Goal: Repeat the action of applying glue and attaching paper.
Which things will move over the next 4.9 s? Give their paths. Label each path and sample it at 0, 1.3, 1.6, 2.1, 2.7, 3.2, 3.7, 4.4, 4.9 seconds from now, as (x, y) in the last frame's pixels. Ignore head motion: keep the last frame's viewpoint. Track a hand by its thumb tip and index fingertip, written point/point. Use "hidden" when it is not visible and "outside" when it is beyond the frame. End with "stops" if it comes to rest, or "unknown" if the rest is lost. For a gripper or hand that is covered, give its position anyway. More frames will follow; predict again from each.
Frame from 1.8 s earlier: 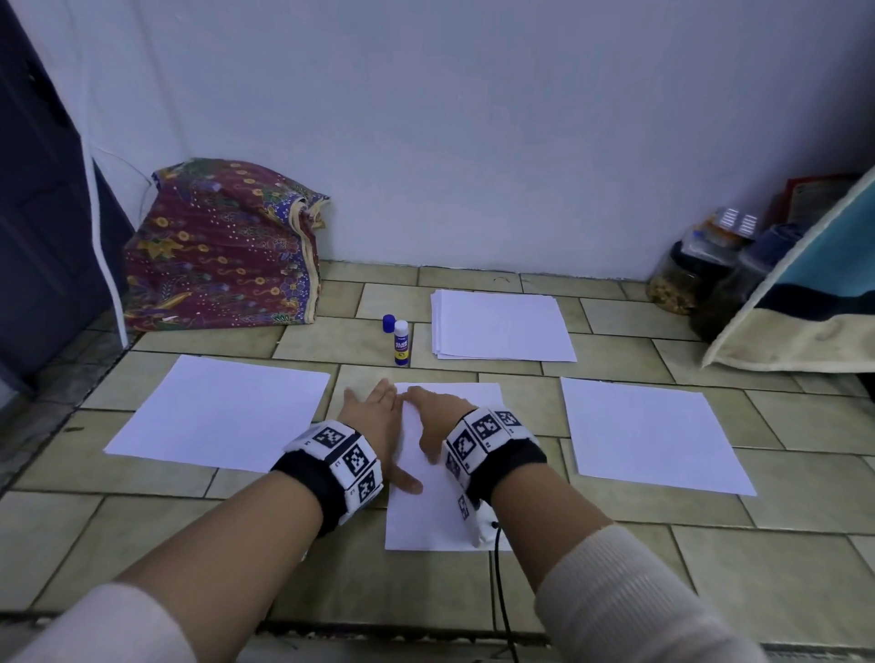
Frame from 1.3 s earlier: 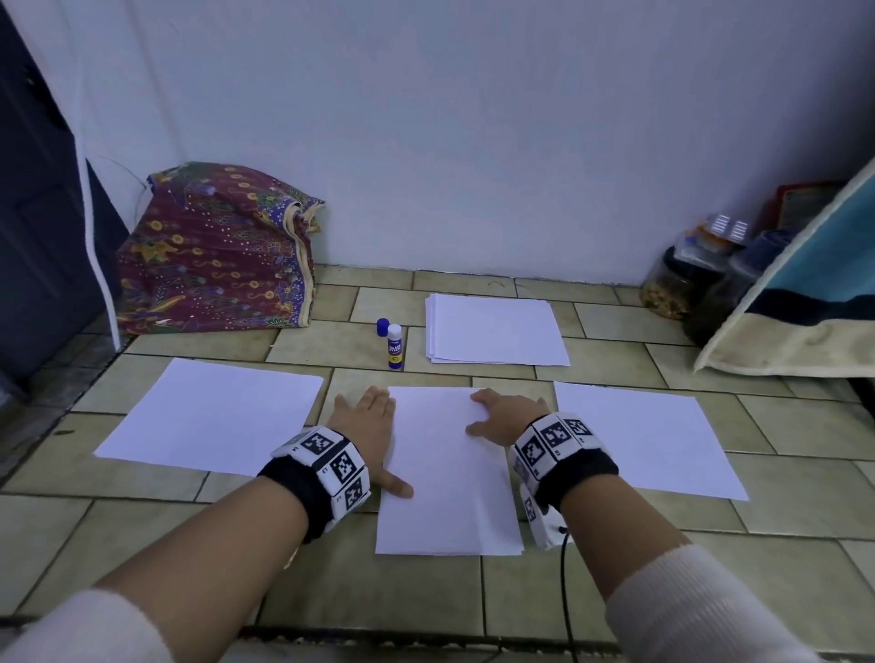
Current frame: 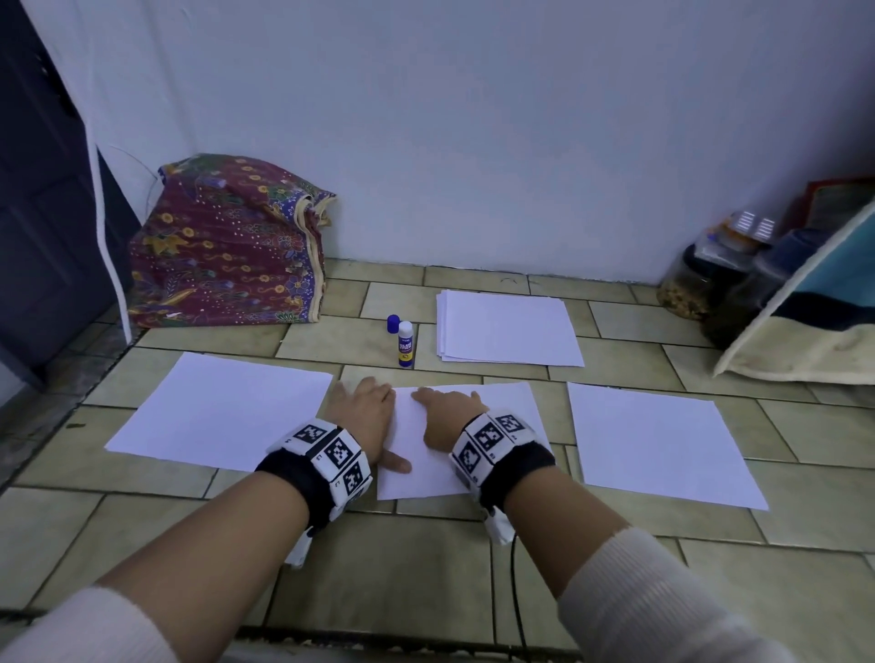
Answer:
white glued paper sheet: (458, 437) (461, 466) (466, 465) (472, 475) (452, 437) (459, 432) (463, 420) (513, 306) (505, 327)
left hand: (411, 464)/(390, 386) (428, 474)/(417, 387) (429, 471)/(417, 388) (415, 439)/(392, 414) (400, 496)/(398, 381) unknown
right hand: (433, 427)/(416, 386) (444, 441)/(433, 394) (461, 425)/(450, 389) (469, 454)/(460, 402) (499, 468)/(516, 383) (501, 432)/(526, 354) (520, 435)/(509, 402) (558, 318)/(550, 292) (554, 339)/(540, 325)

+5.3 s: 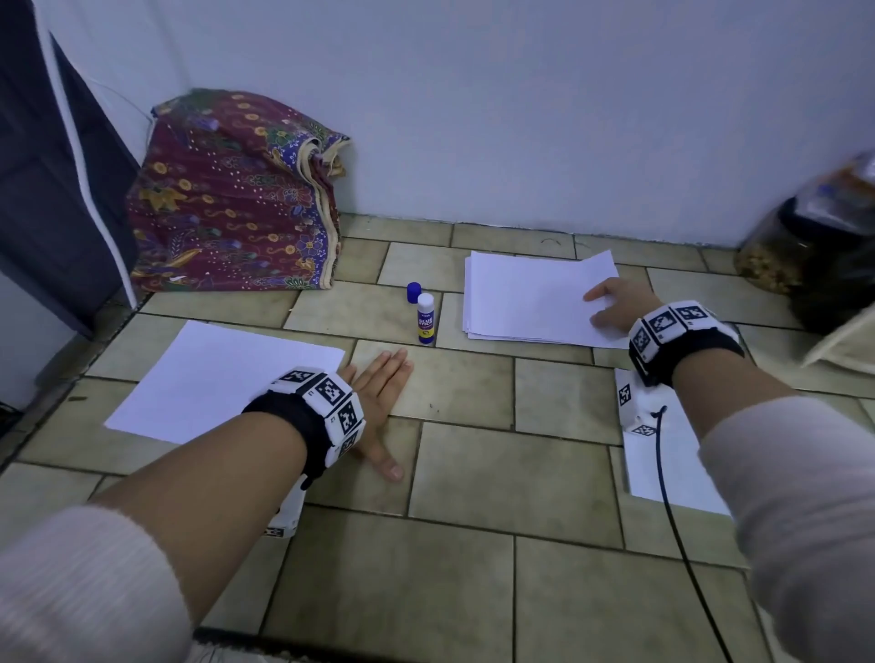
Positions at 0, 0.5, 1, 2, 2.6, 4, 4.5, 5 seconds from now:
white paper sheet: (226, 383) (226, 383) (226, 383) (228, 382) (406, 419) (425, 423) (446, 436) (444, 436)
glue stick: (425, 319) (425, 319) (425, 319) (425, 319) (425, 319) (472, 317) (521, 342) (498, 346)
right hand: (596, 320)/(585, 302) (583, 312)/(607, 288) (567, 509)/(626, 389) (566, 508)/(622, 387) (570, 509)/(621, 385) (455, 311)/(457, 302) (518, 343)/(519, 331) (502, 354)/(495, 341)

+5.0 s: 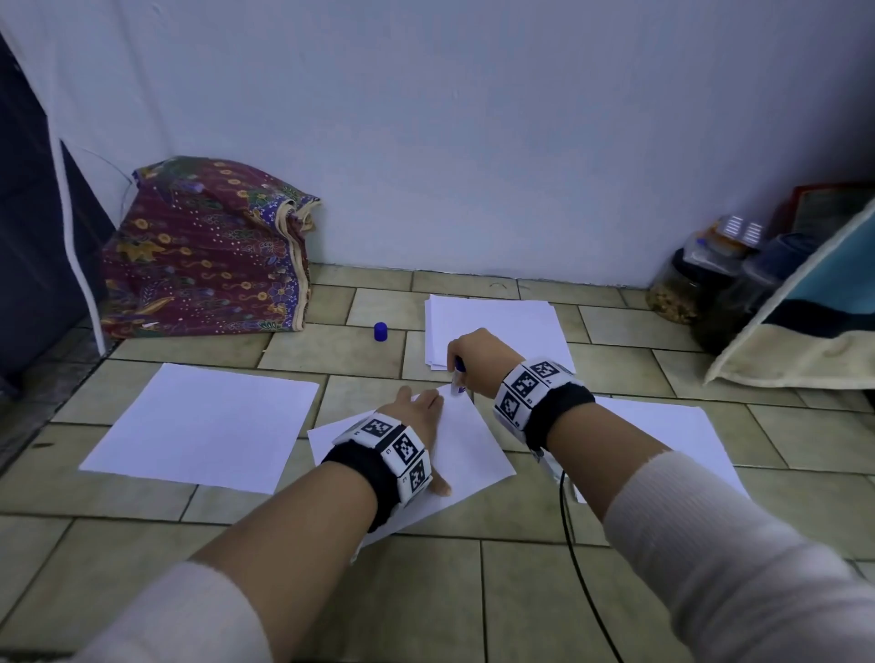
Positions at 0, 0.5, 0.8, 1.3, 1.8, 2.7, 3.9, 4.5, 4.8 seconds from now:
white paper sheet: (413, 459) (413, 457) (413, 459) (406, 484) (432, 474) (435, 470) (428, 467) (426, 456) (427, 466)
glue stick: (458, 375) (483, 417) (505, 442) (518, 400) (482, 377) (454, 385) (532, 483) (513, 386) (490, 375)
left hand: (445, 490)/(437, 402) (446, 491)/(437, 400) (443, 493)/(451, 417) (419, 485)/(412, 402) (433, 481)/(426, 398) (436, 477)/(429, 391) (431, 486)/(418, 402) (453, 457)/(479, 428) (452, 457)/(457, 411)
right hand: (462, 381)/(455, 370) (483, 421)/(475, 407) (507, 444)/(498, 433) (512, 413)/(511, 396) (479, 376)/(479, 366) (449, 392)/(450, 378) (529, 494)/(520, 474) (505, 385)/(516, 382) (483, 372)/(492, 365)

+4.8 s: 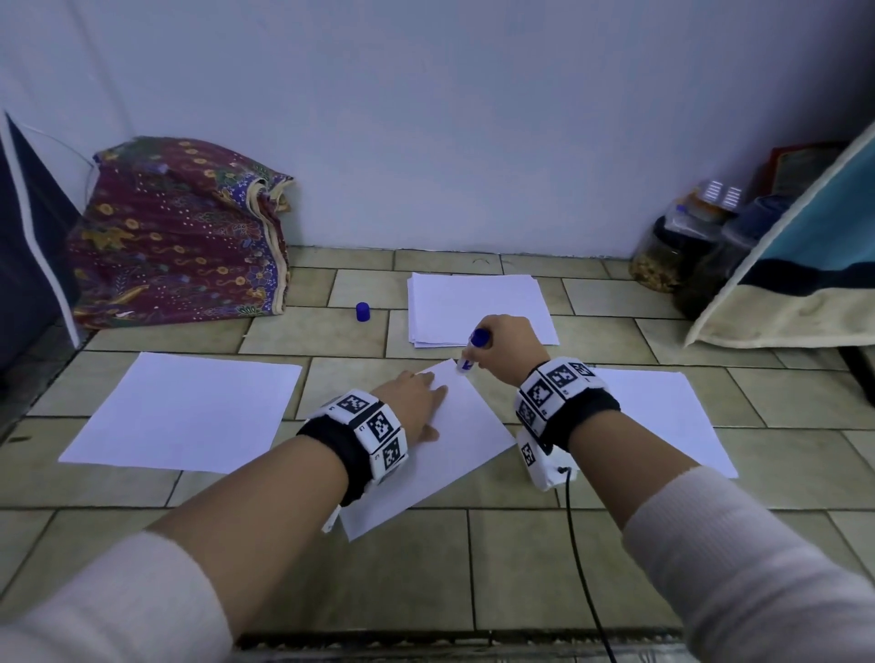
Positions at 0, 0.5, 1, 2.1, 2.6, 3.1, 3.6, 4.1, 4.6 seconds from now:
white paper sheet: (413, 442) (413, 440) (415, 440) (428, 460) (424, 458) (427, 456) (426, 457) (426, 458) (433, 432)
glue stick: (473, 350) (453, 348) (487, 388) (474, 358) (425, 347) (449, 380) (497, 429) (530, 459) (493, 344)
left hand: (438, 431)/(441, 387) (436, 427)/(439, 385) (436, 427)/(440, 383) (425, 431)/(413, 376) (421, 427)/(404, 382) (422, 428)/(408, 374) (421, 428)/(407, 376) (375, 403)/(406, 380) (396, 455)/(375, 383)
right hand: (466, 347)/(475, 340) (449, 350)/(452, 338) (483, 398)/(488, 385) (464, 352)/(480, 349) (417, 350)/(426, 341) (446, 388)/(450, 378) (493, 437)/(492, 424) (525, 463)/(523, 450) (500, 339)/(487, 345)

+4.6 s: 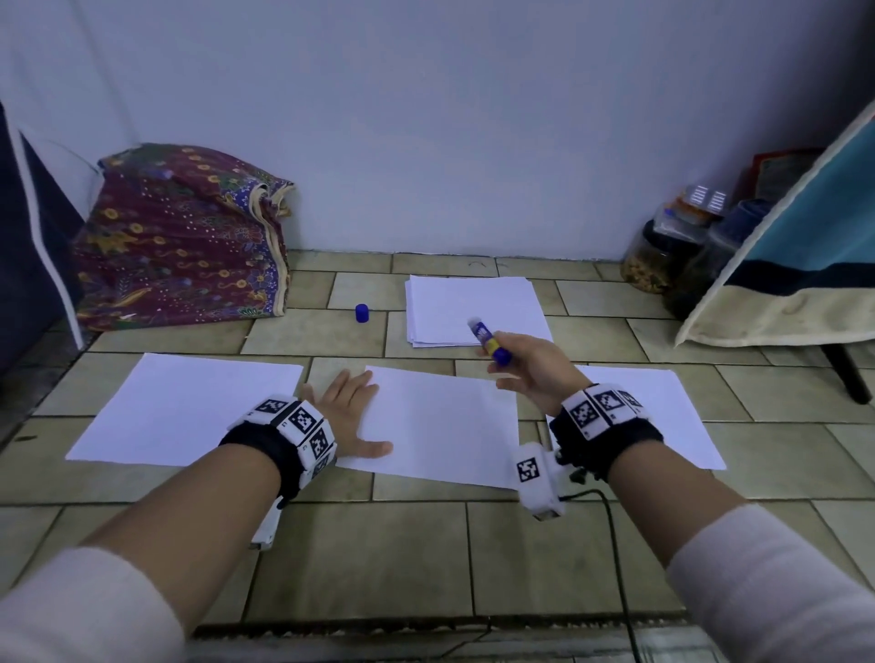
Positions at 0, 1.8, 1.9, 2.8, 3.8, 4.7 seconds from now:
white paper sheet: (634, 413) (634, 413) (623, 408) (540, 408) (454, 414) (452, 416)
glue stick: (489, 342) (373, 328) stops
right hand: (496, 337)/(484, 343) (555, 450)/(603, 375) (559, 449)/(599, 390) (457, 408)/(477, 386) (382, 419)/(418, 406) (383, 419)/(420, 406)

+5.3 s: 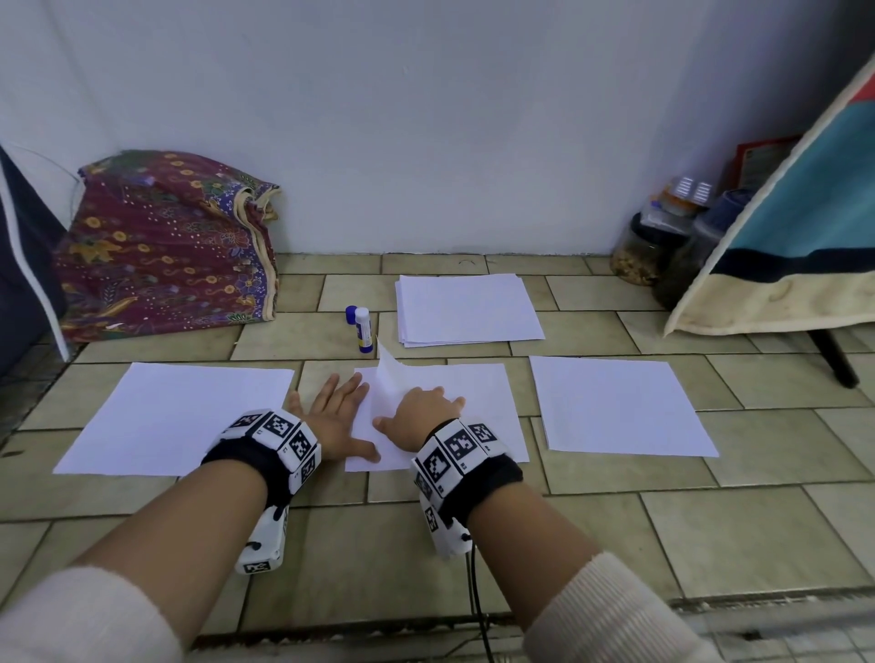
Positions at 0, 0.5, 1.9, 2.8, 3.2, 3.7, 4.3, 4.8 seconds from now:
white paper sheet: (443, 414) (441, 414) (436, 415) (432, 416) (432, 416) (430, 428) (432, 449) (432, 447)
left hand: (379, 456)/(362, 384) (377, 456)/(363, 384) (373, 416)/(353, 375) (376, 456)/(357, 377) (377, 456)/(357, 377) (401, 424)/(390, 385) (395, 454)/(383, 378) (394, 452)/(379, 378)
right hand: (377, 417)/(417, 400) (374, 421)/(416, 398) (403, 447)/(394, 400) (388, 439)/(396, 379) (461, 429)/(484, 372) (476, 410)/(475, 388) (414, 440)/(415, 389) (439, 398)/(419, 374)

